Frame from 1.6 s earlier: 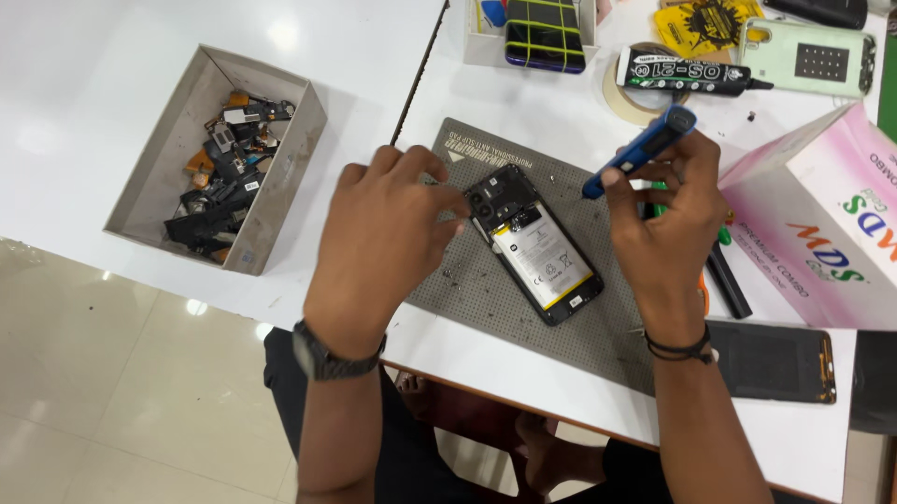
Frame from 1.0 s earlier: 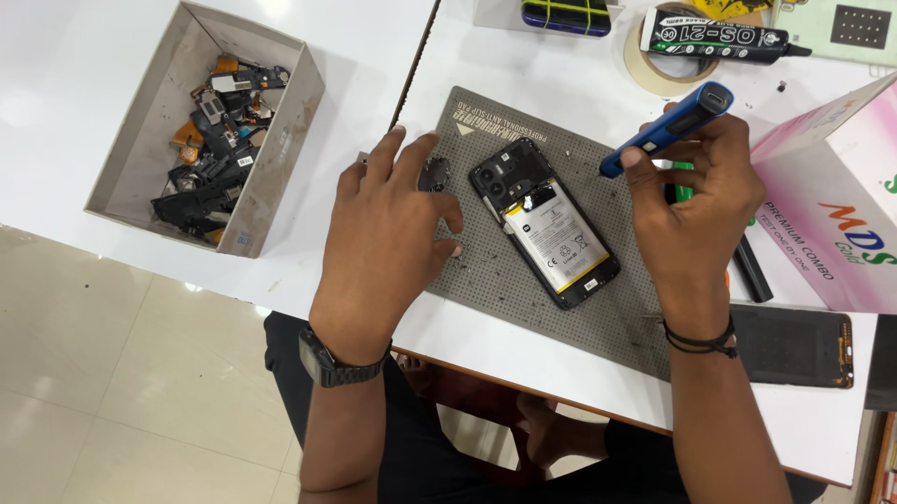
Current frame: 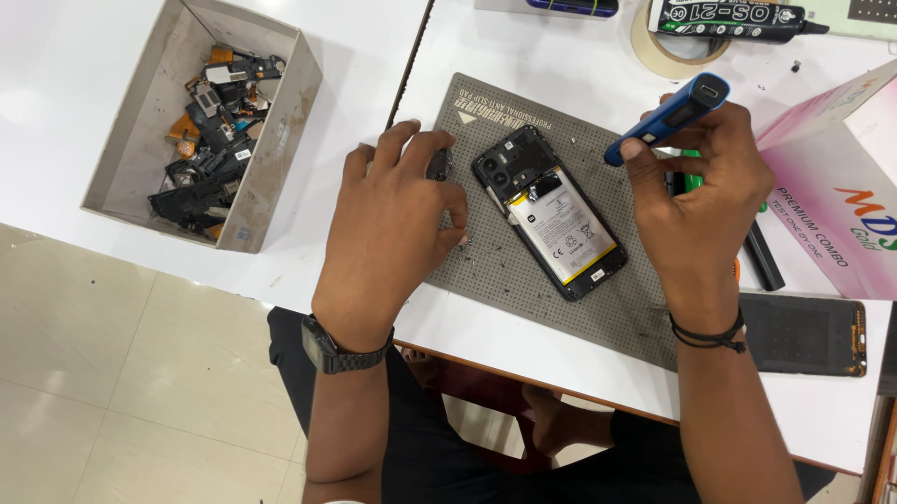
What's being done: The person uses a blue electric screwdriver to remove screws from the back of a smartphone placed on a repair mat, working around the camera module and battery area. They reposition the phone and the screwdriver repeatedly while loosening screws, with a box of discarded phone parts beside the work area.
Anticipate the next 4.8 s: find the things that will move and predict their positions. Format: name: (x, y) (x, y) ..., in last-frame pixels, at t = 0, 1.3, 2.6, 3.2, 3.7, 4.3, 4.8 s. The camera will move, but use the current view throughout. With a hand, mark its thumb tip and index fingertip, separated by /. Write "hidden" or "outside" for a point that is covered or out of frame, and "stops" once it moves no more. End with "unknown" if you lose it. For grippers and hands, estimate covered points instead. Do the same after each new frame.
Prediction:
blue electric screwdriver: (667, 119) (638, 122) (615, 152) (652, 189) (660, 203) (603, 188) (605, 210)
left hand: (455, 235)/(455, 224) (441, 243)/(432, 245) (488, 182)/(491, 174) (486, 184)/(493, 164) (487, 191)/(497, 172) (483, 209)/(490, 198) (465, 182)/(465, 166)
right hand: (629, 135)/(670, 116) (605, 140)/(638, 118) (572, 179)/(662, 126) (598, 203)/(715, 169) (598, 216)/(720, 174) (555, 220)/(629, 156) (572, 224)/(654, 186)

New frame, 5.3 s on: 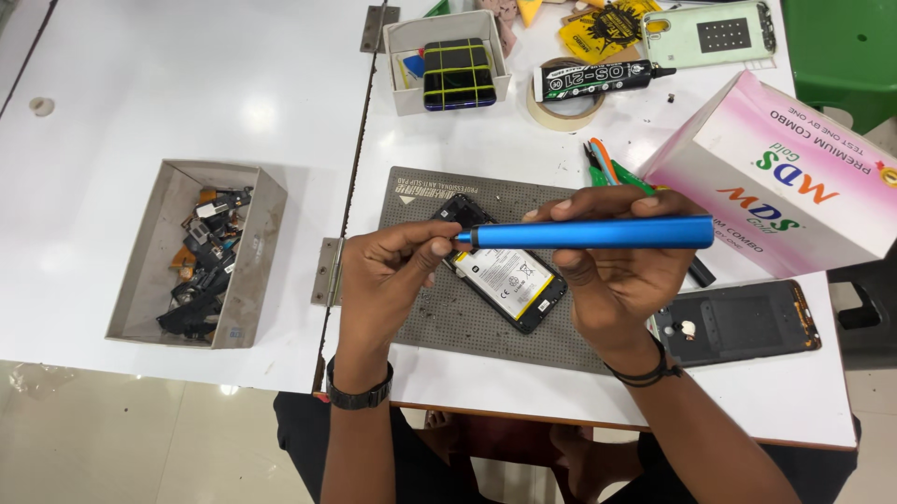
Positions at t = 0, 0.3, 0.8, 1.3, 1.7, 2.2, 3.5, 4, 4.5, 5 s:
blue electric screwdriver: (586, 235) (592, 250) (581, 246) (536, 249) (496, 203) (483, 211) (459, 211) (458, 221) stops
left hand: (450, 241)/(454, 225) (448, 240)/(451, 226) (446, 250)/(451, 239) (448, 248)/(454, 232) (428, 248)/(447, 234) (442, 256)/(456, 254) (437, 259)/(449, 238) (444, 269)/(453, 231) (450, 266)/(449, 234) (437, 269)/(442, 235)
right hand: (561, 247)/(628, 211) (563, 255)/(641, 219) (549, 255)/(607, 210) (503, 260)/(552, 223) (473, 229)/(509, 178) (465, 241)/(491, 183) (451, 237)/(461, 188) (467, 236)/(467, 183) (455, 243)/(454, 186) (442, 247)/(460, 198)

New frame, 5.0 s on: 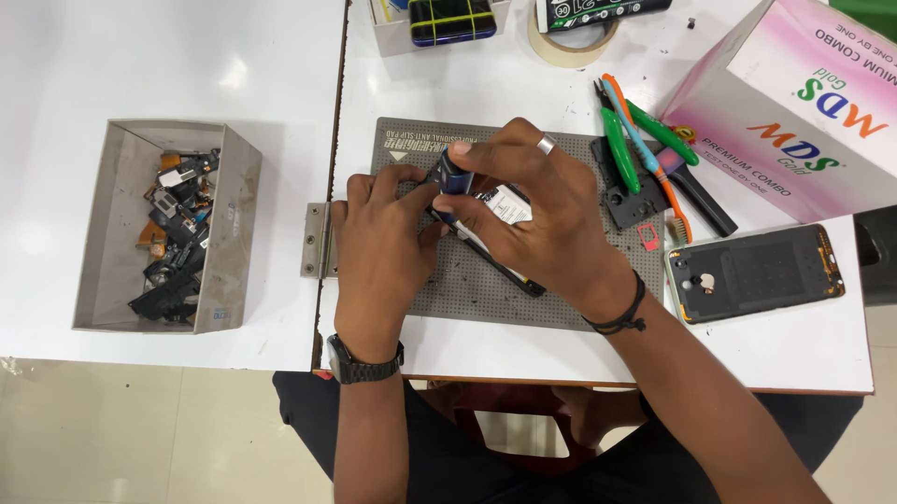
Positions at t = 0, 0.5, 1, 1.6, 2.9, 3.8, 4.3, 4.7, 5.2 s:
blue electric screwdriver: (451, 179) (422, 198) (450, 183) (473, 174) (465, 176) (476, 166) (562, 110) (575, 98) (571, 99)
left hand: (434, 230)/(437, 193) (429, 228)/(433, 209) (442, 225)/(445, 195) (453, 219)/(459, 187) (451, 220)/(461, 185) (421, 230)/(423, 215) (413, 258)/(422, 230) (416, 258)/(422, 241) (415, 258)/(420, 253)
right hand: (440, 206)/(459, 150) (419, 222)/(425, 184) (430, 216)/(456, 166) (453, 190)/(491, 154) (475, 183)/(485, 156) (466, 195)/(490, 145) (549, 130)/(612, 83) (564, 111)/(639, 62) (561, 104)/(625, 66)

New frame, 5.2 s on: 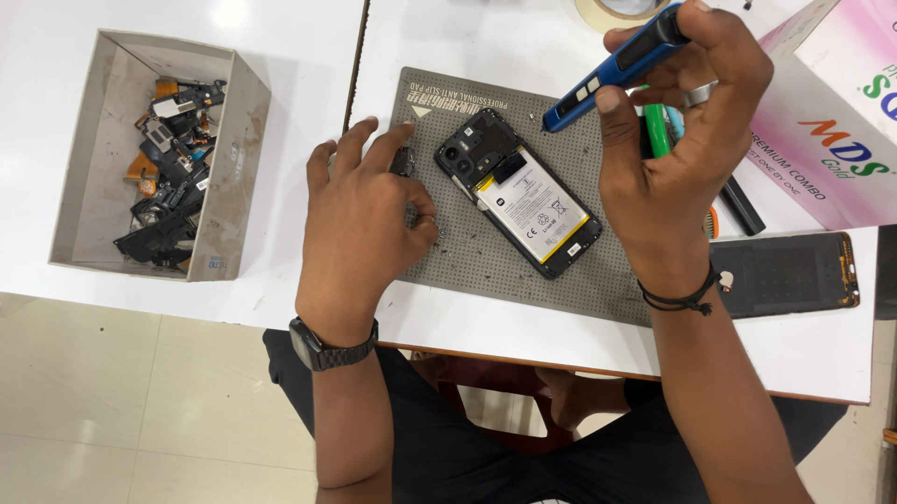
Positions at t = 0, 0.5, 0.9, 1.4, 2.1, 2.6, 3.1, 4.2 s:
blue electric screwdriver: (614, 70) (600, 74) (594, 77) (583, 84) (581, 85) (581, 83) (556, 86) (561, 67)
left hand: (419, 227)/(425, 221) (412, 225)/(421, 214) (424, 240)/(427, 218) (424, 252)/(410, 250) (412, 260)/(403, 267) (408, 263)/(402, 269) (408, 262)/(398, 263) (479, 165)/(467, 162)
right hand: (600, 75)/(682, 37) (597, 88)/(653, 37) (591, 95)/(640, 44) (584, 103)/(635, 57) (580, 109)/(626, 65) (576, 101)/(625, 51) (546, 113)/(586, 39) (539, 98)/(594, 4)

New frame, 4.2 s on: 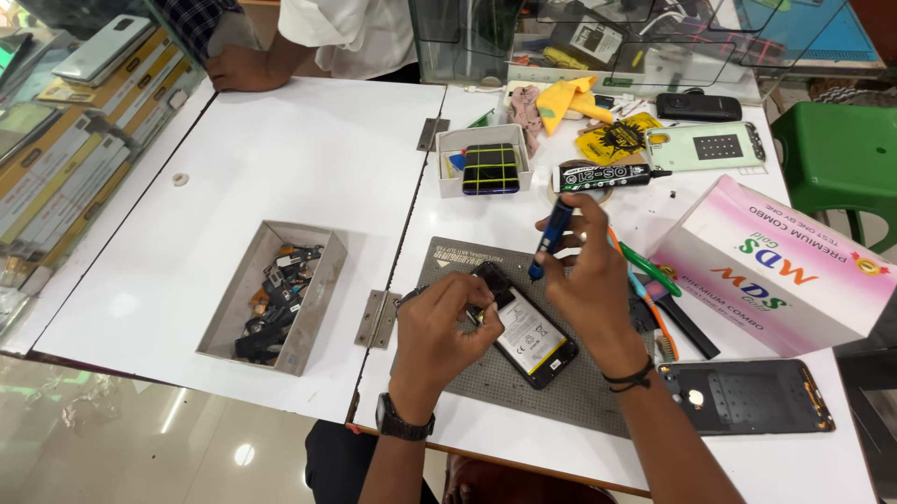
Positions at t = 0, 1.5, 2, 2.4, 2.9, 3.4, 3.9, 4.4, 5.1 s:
blue electric screwdriver: (552, 235) (581, 248) (572, 255) (546, 276) (510, 263) (513, 255) (517, 251) stops
left hand: (491, 304)/(480, 301) (465, 294)/(451, 301) (471, 296)/(459, 300) (473, 297)/(467, 298) (474, 300)/(477, 301) (477, 305)/(480, 290) (488, 310)/(491, 280) (492, 309)/(493, 280) (500, 309)/(493, 280)
right hand: (540, 256)/(568, 197) (543, 273)/(648, 221) (538, 276)/(637, 224) (525, 294)/(579, 250) (504, 280)/(523, 241) (503, 274)/(529, 222) (513, 266)/(529, 219) stops

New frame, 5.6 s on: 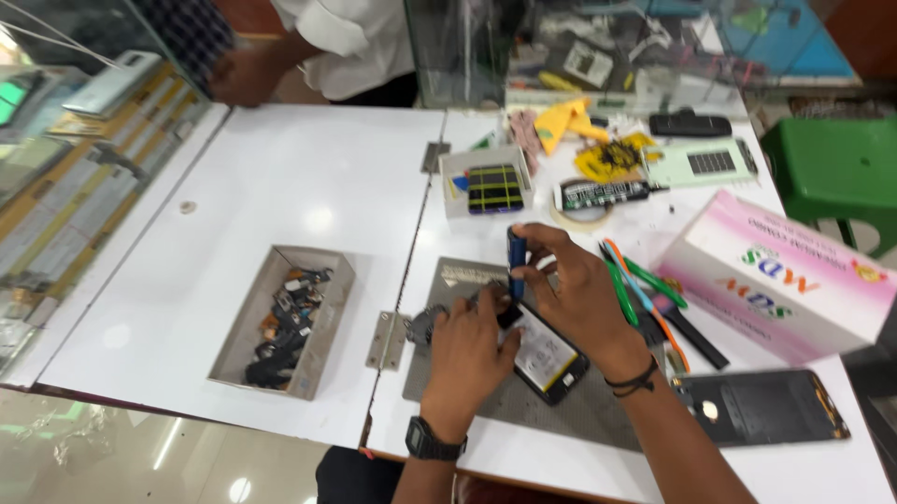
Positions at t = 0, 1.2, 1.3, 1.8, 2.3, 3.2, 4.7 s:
right hand: (521, 269)/(520, 230) (510, 265)/(524, 237) (511, 264)/(521, 237) (506, 261)/(520, 236) (502, 265)/(518, 239) (496, 267)/(510, 243) (497, 266)/(512, 248)

